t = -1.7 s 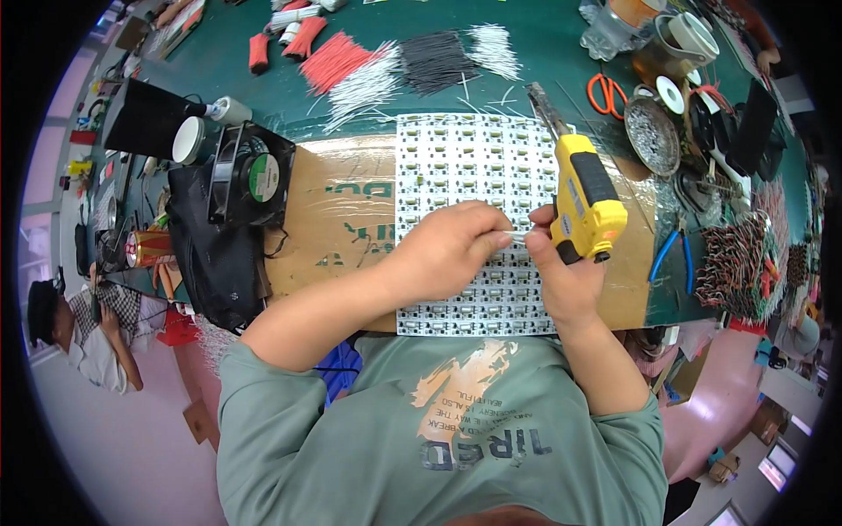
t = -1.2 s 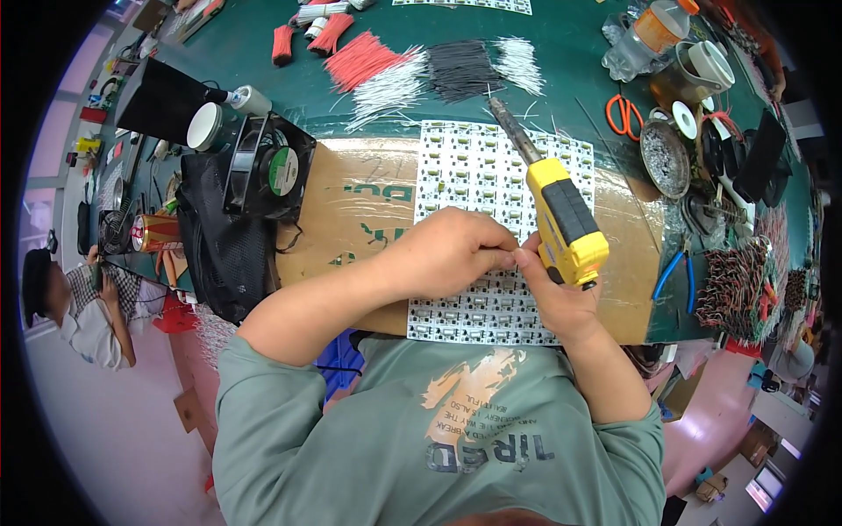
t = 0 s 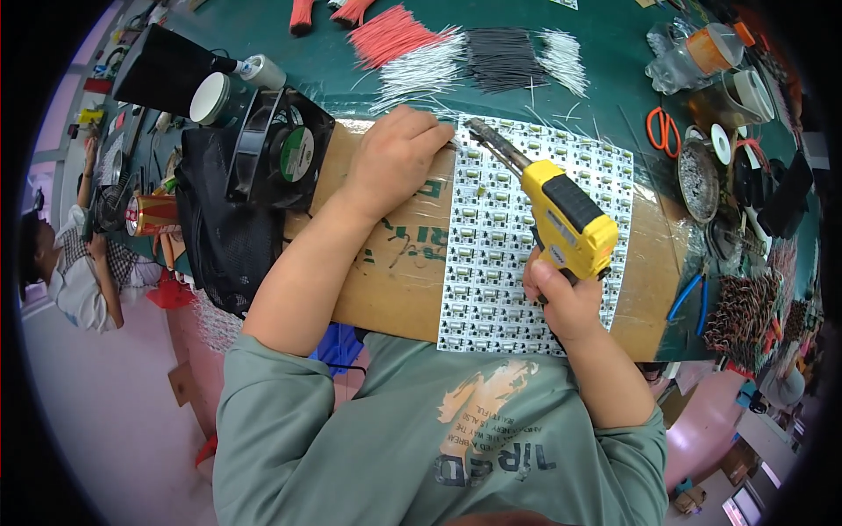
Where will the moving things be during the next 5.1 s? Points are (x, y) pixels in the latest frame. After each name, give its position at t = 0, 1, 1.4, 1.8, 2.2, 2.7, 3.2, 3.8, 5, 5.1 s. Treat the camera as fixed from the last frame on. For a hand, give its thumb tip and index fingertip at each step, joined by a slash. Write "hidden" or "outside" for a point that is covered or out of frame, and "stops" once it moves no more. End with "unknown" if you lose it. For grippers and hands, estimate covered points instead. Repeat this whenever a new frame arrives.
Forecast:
yellow soldering gun: (564, 214) (560, 203) (568, 205) (565, 198) (571, 201) (574, 210) (570, 208) (566, 204) (591, 220) (592, 221)
small bunch of short white wires: (453, 142) (454, 142) (454, 143) (453, 141) (454, 142) (454, 142) (454, 148) (455, 147) (466, 148) (474, 147)
left hand: (434, 141)/(449, 131) (433, 141)/(448, 130) (433, 142)/(448, 131) (433, 142)/(449, 130) (433, 143)/(448, 132) (434, 142)/(447, 130) (434, 148)/(450, 136) (435, 146)/(451, 136) (448, 143)/(460, 135) (457, 142)/(473, 135)
right hand: (532, 269)/(533, 241) (531, 246)/(531, 230) (537, 248)/(536, 213) (538, 242)/(534, 220) (540, 244)/(536, 213) (544, 255)/(540, 219) (542, 252)/(537, 220) (540, 247)/(534, 230) (559, 269)/(557, 218) (558, 268)/(557, 219)

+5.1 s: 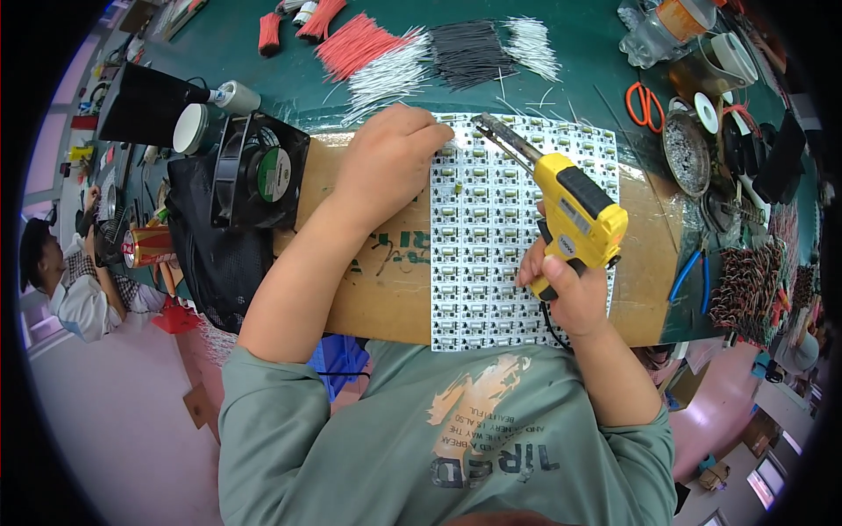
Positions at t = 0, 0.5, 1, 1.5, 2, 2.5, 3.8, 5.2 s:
yellow soldering gun: (575, 206) (562, 202) (556, 199) (554, 197) (551, 200) (554, 202) (548, 199) (552, 215)
left hand: (430, 143)/(444, 134) (438, 139)/(449, 136) stops
right hand: (543, 259)/(540, 209) (533, 251)/(530, 239) (530, 249)/(525, 231) (527, 249)/(524, 228) (527, 249)/(525, 235) (527, 253)/(524, 240) (523, 250)/(520, 237) (526, 265)/(525, 249)

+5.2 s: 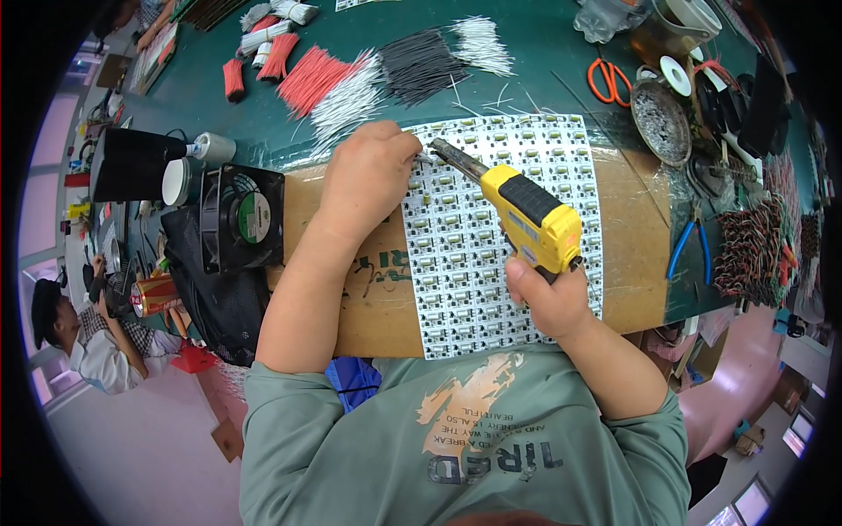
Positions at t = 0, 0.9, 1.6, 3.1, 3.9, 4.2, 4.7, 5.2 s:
yellow soldering gun: (526, 213) (520, 207) (549, 220) (554, 209) (550, 202) (551, 202) (550, 201) (564, 209)
small bunch of short white wires: (421, 159) (422, 159) (419, 159) (450, 150) stops
left hand: (407, 154)/(411, 151) (404, 155)/(408, 152) (402, 156)/(406, 154) (436, 146)/(443, 143) stops
right hand: (506, 267)/(504, 251) (502, 261)/(501, 238) (516, 274)/(517, 245) (528, 258)/(526, 245) (528, 254)/(524, 234) (527, 253)/(523, 234) (527, 251)/(524, 239) (538, 256)/(532, 239)

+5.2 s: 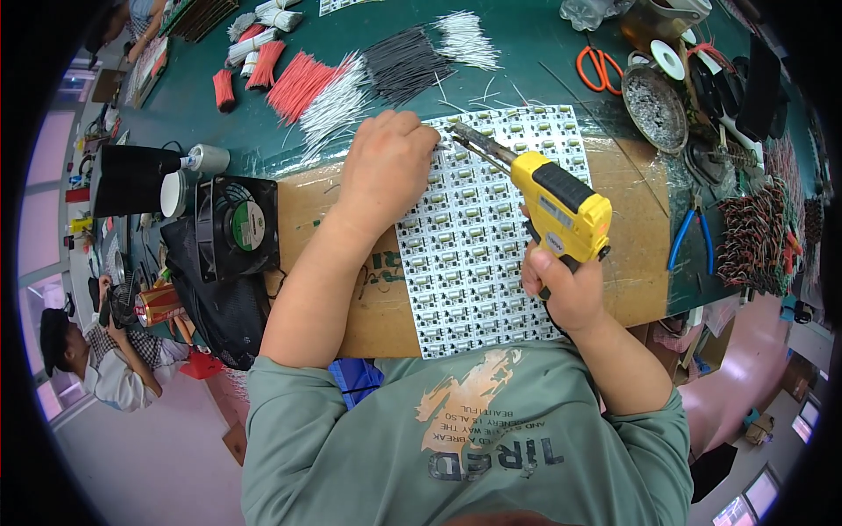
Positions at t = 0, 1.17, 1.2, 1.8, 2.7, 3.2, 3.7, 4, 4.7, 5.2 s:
small bunch of short white wires: (439, 147) (441, 149) (441, 149) (442, 152) (465, 142) stops
left hand: (423, 147)/(429, 146) (427, 149)/(431, 143) (427, 149)/(431, 143) (427, 148)/(431, 143) (455, 136)/(462, 134) stops
right hand: (532, 252)/(526, 234) (524, 252)/(519, 238) (524, 252)/(519, 238) (536, 259)/(534, 216) (546, 259)/(547, 253) (544, 252)/(539, 226) (545, 249)/(539, 227) stops

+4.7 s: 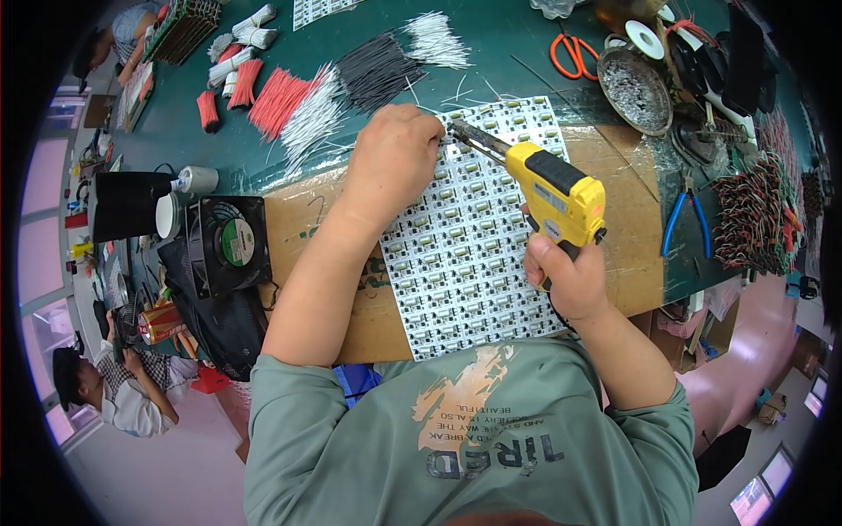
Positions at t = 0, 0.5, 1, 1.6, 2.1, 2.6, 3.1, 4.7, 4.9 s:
yellow soldering gun: (553, 189) (550, 187) (691, 195) (674, 182) (558, 197) (554, 198) (555, 195) (558, 195) (573, 201)
right hand: (532, 240)/(527, 224) (529, 239)/(524, 221) (643, 225)/(649, 183) (641, 224)/(634, 191) (532, 255)/(530, 245) (532, 254)/(532, 244) (532, 252)/(530, 240) (534, 250)/(532, 228) (546, 252)/(544, 224)

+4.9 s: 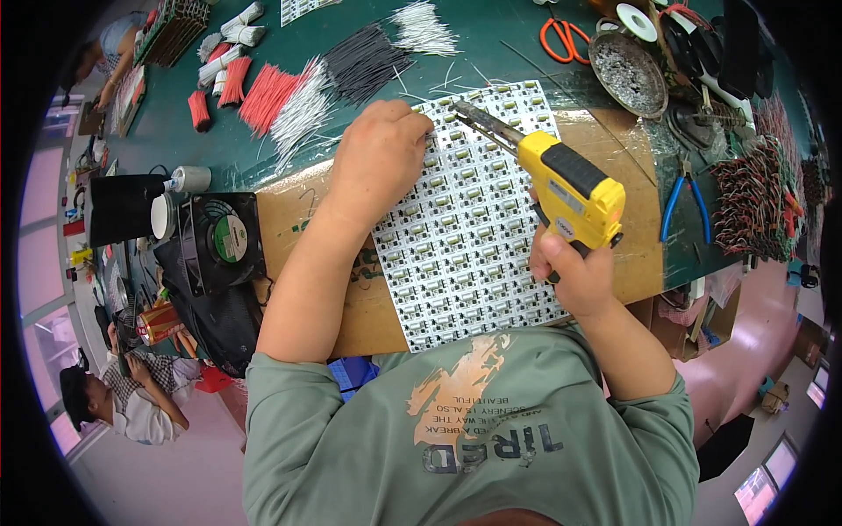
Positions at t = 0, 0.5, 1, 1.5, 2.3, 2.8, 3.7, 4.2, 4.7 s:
yellow soldering gun: (567, 185) (598, 181) (576, 174) stops
small bunch of short white wires: (430, 134) (460, 125) (460, 120) (458, 121) (457, 119) hidden hidden hidden hidden
left hand: (419, 136)/(424, 128) (446, 123)/(453, 117) (449, 118)/(455, 112) (448, 118)/(452, 112) (445, 116)/(450, 111) (445, 115)/(450, 109) (448, 120)/(453, 114) stops
right hand: (541, 238)/(538, 209) (572, 230)/(564, 191) (553, 225)/(547, 215) (547, 220)/(540, 206) stops

